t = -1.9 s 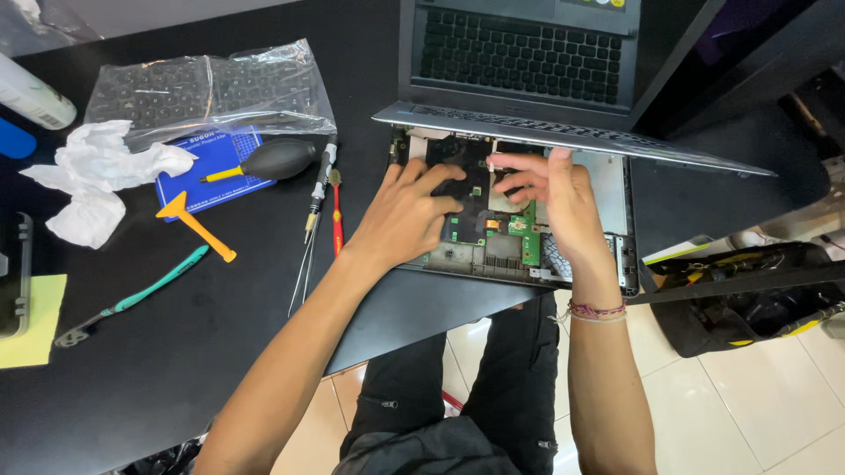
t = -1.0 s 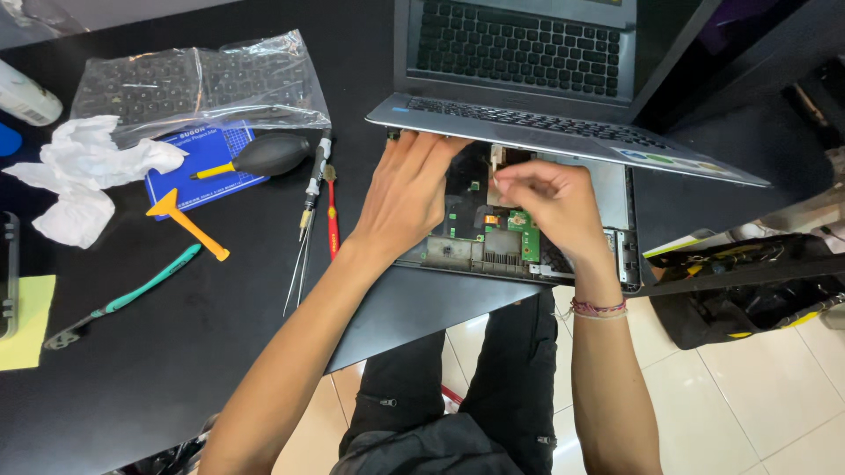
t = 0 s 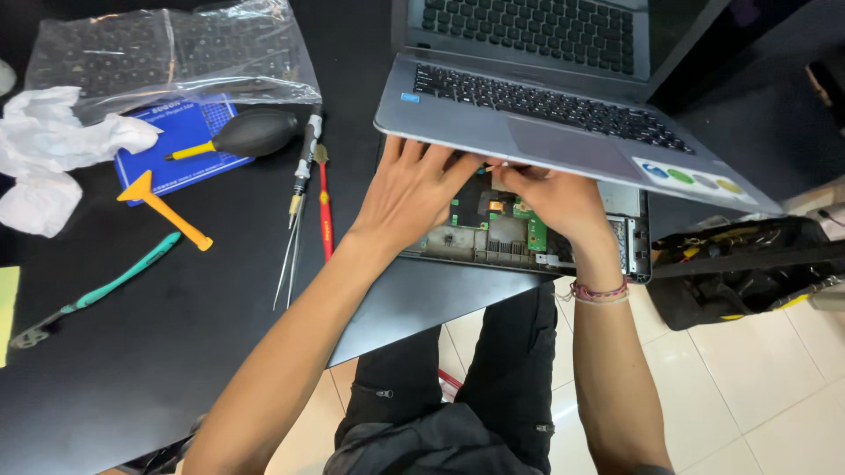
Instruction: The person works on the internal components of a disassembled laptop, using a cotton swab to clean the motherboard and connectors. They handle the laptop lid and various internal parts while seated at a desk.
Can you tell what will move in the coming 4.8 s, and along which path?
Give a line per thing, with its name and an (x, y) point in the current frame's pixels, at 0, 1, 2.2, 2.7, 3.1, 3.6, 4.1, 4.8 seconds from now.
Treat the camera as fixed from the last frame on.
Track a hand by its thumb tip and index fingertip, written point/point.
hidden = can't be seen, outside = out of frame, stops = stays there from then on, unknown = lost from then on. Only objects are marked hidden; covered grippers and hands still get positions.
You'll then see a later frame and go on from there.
thin white ribbon cable: (490, 168) (502, 139) hidden hidden hidden hidden hidden (505, 164)
left hand: (445, 157)/(477, 156) (471, 171)/(473, 163) (459, 164)/(474, 161) (443, 160)/(466, 149) (431, 174)/(440, 168) (452, 170)/(454, 162) (491, 171)/(486, 172) (509, 144)/(472, 155)
right hand: (495, 169)/(495, 153) (514, 160)/(515, 160) (516, 151)/(518, 151) (496, 159)/(514, 167) (556, 159)/(496, 139) (555, 154)/(537, 132) (542, 168)/(553, 156) (489, 167)/(488, 166)

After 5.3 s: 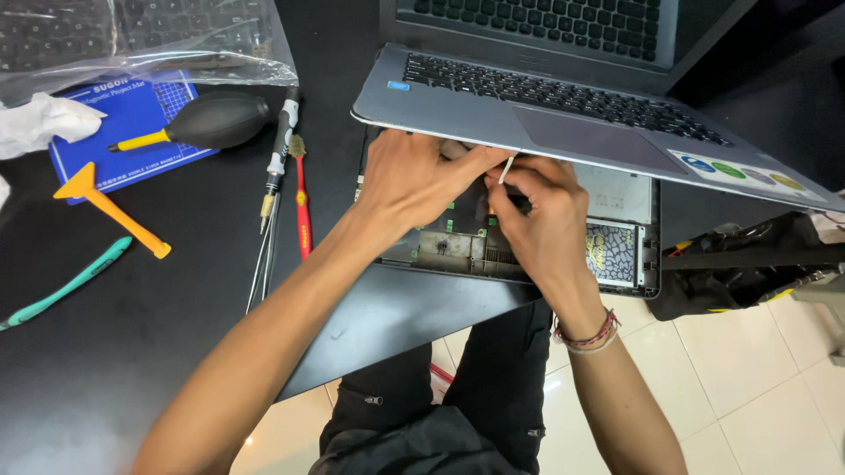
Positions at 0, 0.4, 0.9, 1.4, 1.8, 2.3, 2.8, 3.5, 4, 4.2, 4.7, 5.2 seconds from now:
gray laptop with loose keyboard deck: (554, 106) (544, 106) (533, 136) (528, 141) (523, 140) (521, 136) (523, 135) (523, 131) (519, 137) (519, 137) (524, 137) (531, 130)
thin white ribbon cable: (506, 170) (504, 175) (503, 169) (503, 164) (501, 162) (499, 158) (500, 158) (499, 157) (502, 152) (499, 158) (503, 153) hidden
left hand: (509, 146)/(467, 162) (516, 150)/(473, 169) (516, 147)/(450, 195) (509, 149)/(438, 196) (508, 150)/(434, 193) (506, 155)/(454, 194) (507, 161)/(468, 181) (509, 161)/(472, 176) (505, 164)/(463, 191) (507, 163)/(465, 188) (506, 160)/(465, 184) (508, 153)/(466, 189)
right hand: (495, 179)/(490, 175) (493, 177)/(488, 178) (489, 179)/(486, 178) (490, 174)/(488, 178) (490, 175)/(482, 172) (489, 172)/(485, 169) (484, 165)/(492, 170) (480, 170)/(488, 173) (488, 164)/(500, 169) (484, 164)/(491, 174) (489, 166)/(494, 164) (502, 190)/(496, 169)

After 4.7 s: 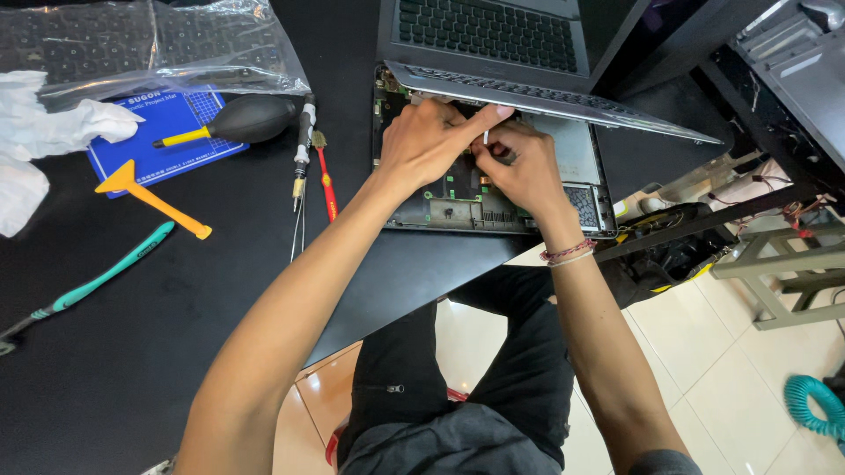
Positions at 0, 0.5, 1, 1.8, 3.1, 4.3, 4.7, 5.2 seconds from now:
gray laptop with loose keyboard deck: (515, 99) (517, 96) (510, 104) (490, 126) (469, 104) (460, 69) (465, 63) (470, 70)
left hand: (509, 110)/(468, 150) (508, 107)/(469, 155) (490, 134)/(474, 168) (451, 218)/(435, 222) (444, 163)/(406, 124) outside outside outside
right hand: (475, 149)/(479, 148) (492, 160)/(485, 144) (674, 190)/(654, 176) (662, 204)/(647, 173) (621, 134)/(613, 152) outside/(621, 21) outside/(621, 4) outside/(626, 18)

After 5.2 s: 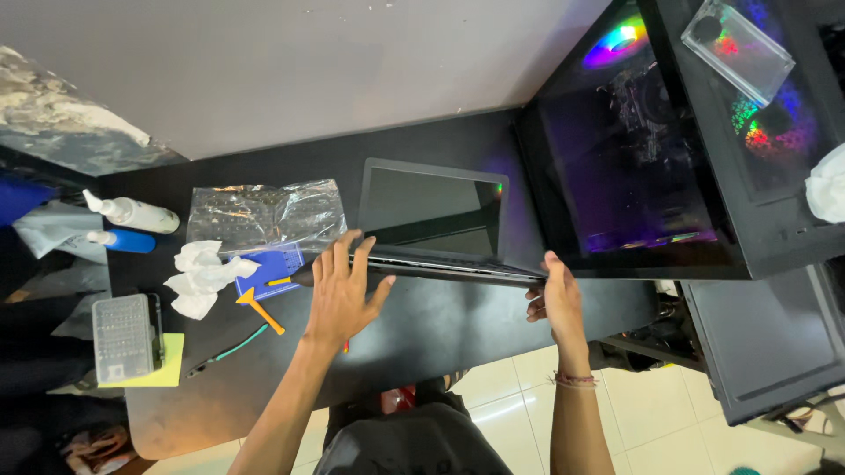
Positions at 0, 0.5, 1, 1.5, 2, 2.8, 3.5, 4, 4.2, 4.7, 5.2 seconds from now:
black rubber air blower with yellow nozzle: (304, 276) (304, 276) (304, 276) (304, 276) (322, 293) (337, 305) (345, 308) (387, 333) (396, 321) (437, 315) (480, 318)
left hand: (391, 277)/(372, 240) (404, 298)/(397, 283) (413, 317)/(413, 316) (303, 338)/(302, 334) (305, 320)/(302, 282) (322, 286)/(337, 289) (337, 284)/(354, 290) (383, 329)/(396, 339) (397, 326)/(408, 325) (455, 329)/(445, 331) (502, 342)/(493, 334)
right hand: (547, 253)/(538, 270) (569, 294)/(553, 303) (443, 317)/(437, 318) (337, 314)/(329, 300) (318, 311)/(329, 278) (323, 315)/(330, 288) (327, 309)/(338, 293) (366, 322)/(386, 329) (377, 315)/(394, 312) (426, 320)/(435, 313) (473, 306)/(485, 303)

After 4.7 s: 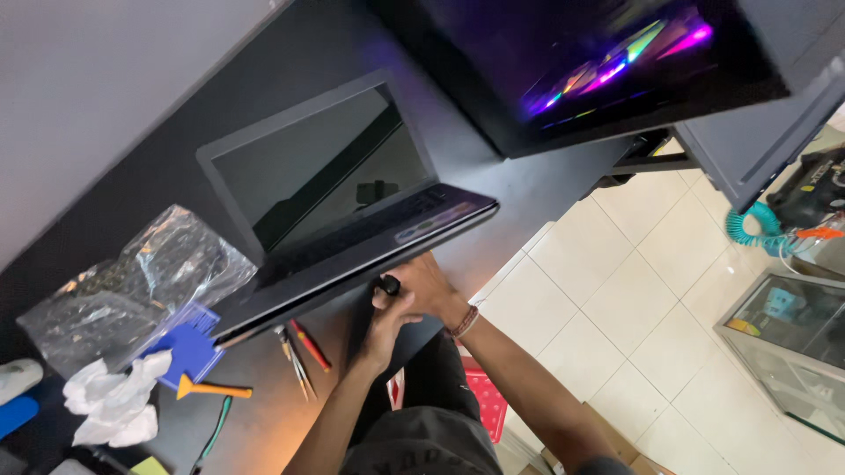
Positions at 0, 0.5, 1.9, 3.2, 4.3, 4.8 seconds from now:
black rubber air blower with yellow nozzle: (389, 284) (433, 263) (409, 287) (262, 362) (262, 434) (250, 419)
left hand: (414, 294)/(405, 296) (470, 276)/(459, 267) (433, 294)/(435, 282) (305, 390)/(303, 369) (243, 434)/(247, 409) (245, 425)/(234, 406)
right hand: (379, 298)/(386, 283) (418, 263)/(431, 247) (403, 293)/(411, 277) (230, 388)/(259, 378) outside/(219, 453) (250, 444)/(223, 411)

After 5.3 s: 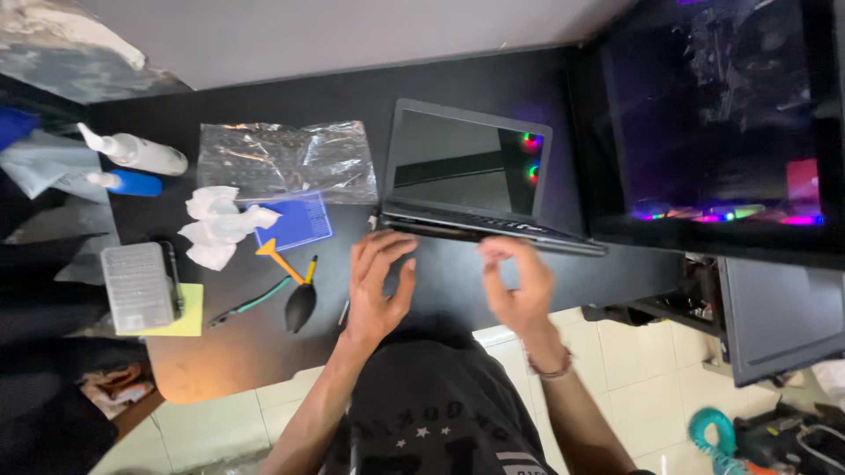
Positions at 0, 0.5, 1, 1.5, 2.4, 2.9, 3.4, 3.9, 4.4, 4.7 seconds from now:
left hand: (411, 259)/(416, 243) (441, 212)/(449, 207) (436, 183)/(449, 184) (431, 177)/(445, 172) (429, 178)/(445, 174) (429, 180)/(446, 177) stops
right hand: (484, 261)/(477, 245) (519, 220)/(518, 215) (524, 198)/(517, 187) (503, 210)/(486, 211) (476, 226)/(458, 213) (472, 226)/(455, 223) (466, 230)/(456, 231) (463, 227)/(457, 228) (459, 227)/(461, 232) (459, 232)/(462, 236)

